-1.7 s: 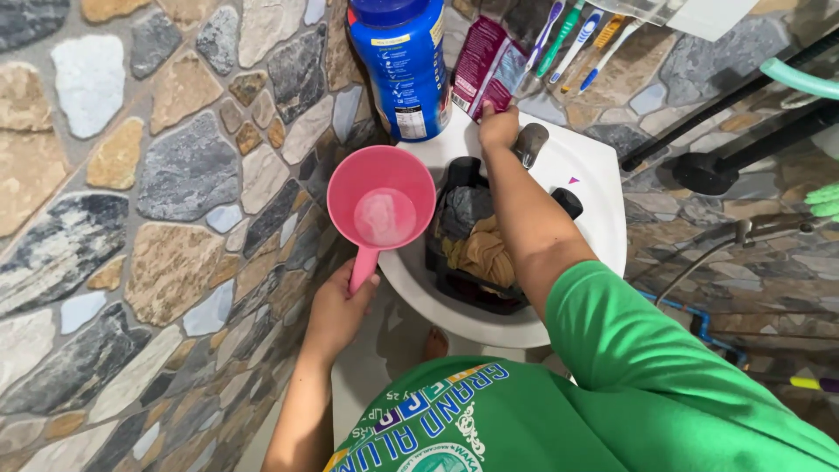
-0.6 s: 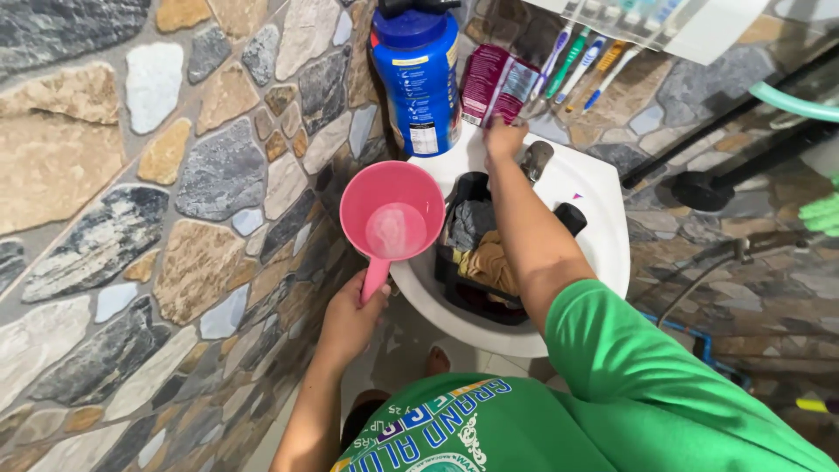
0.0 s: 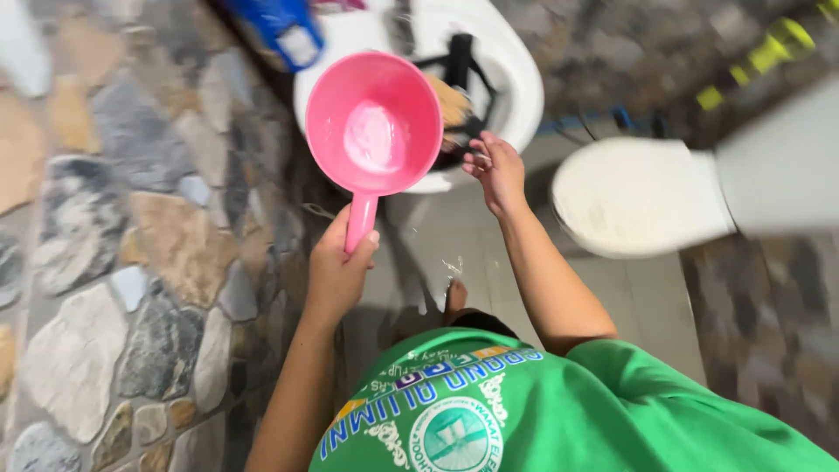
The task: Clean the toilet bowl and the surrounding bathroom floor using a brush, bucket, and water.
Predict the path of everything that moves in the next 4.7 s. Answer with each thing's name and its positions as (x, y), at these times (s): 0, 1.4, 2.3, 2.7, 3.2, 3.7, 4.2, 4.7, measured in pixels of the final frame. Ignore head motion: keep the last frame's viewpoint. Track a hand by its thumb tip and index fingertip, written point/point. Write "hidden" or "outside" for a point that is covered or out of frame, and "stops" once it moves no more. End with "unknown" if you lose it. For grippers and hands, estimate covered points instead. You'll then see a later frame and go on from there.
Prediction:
pink plastic water dipper: (374, 127) outside (678, 464) (683, 463) (690, 469) outside (678, 471) outside
left hand: (375, 235)/(367, 205) outside (638, 470)/(627, 453) stops
right hand: (489, 139)/(480, 132) outside outside outside outside outside stops

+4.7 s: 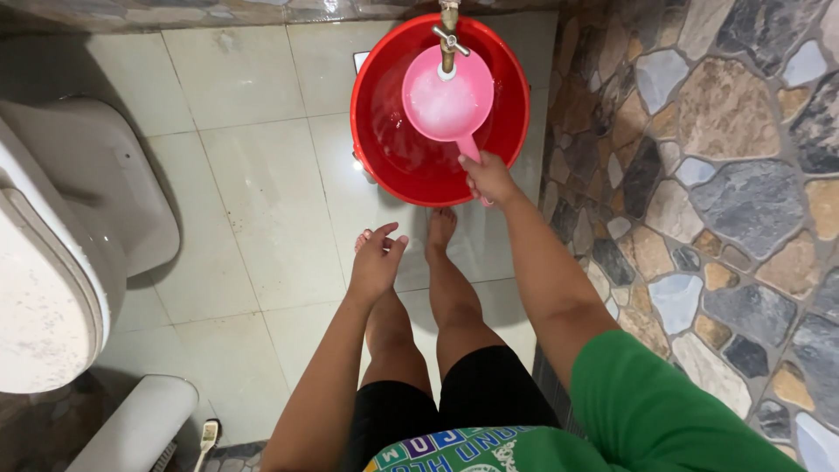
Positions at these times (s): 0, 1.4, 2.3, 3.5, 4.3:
pink plastic water dipper: (448, 96) (298, 196) (205, 375) (237, 465) (275, 398)
left hand: (406, 240)/(396, 226) (343, 189)/(335, 169) (266, 303)/(258, 290) (293, 371)/(295, 360) (348, 429)/(347, 425)
right hand: (460, 157)/(466, 170) (368, 257)/(373, 250) (264, 380)/(269, 368) (261, 459)/(263, 448) (305, 399)/(298, 387)

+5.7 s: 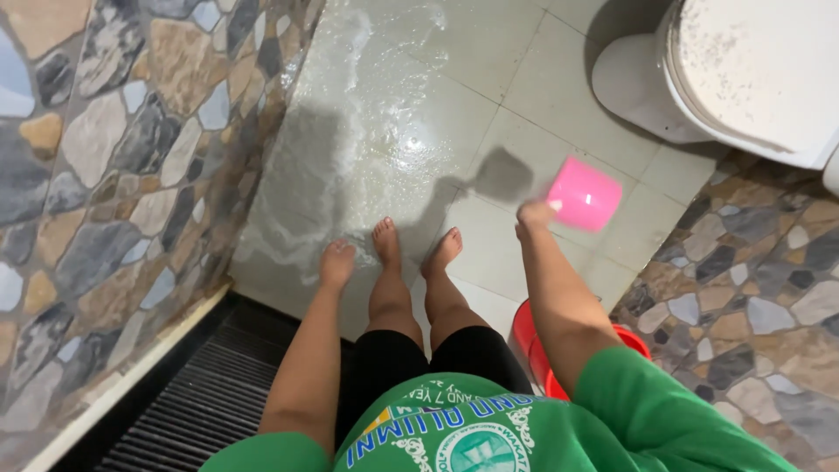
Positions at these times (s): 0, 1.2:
pink plastic water dipper: (583, 195) (762, 77)
left hand: (352, 242)/(344, 234) (478, 193)/(474, 195)
right hand: (538, 177)/(550, 172) (693, 133)/(698, 129)

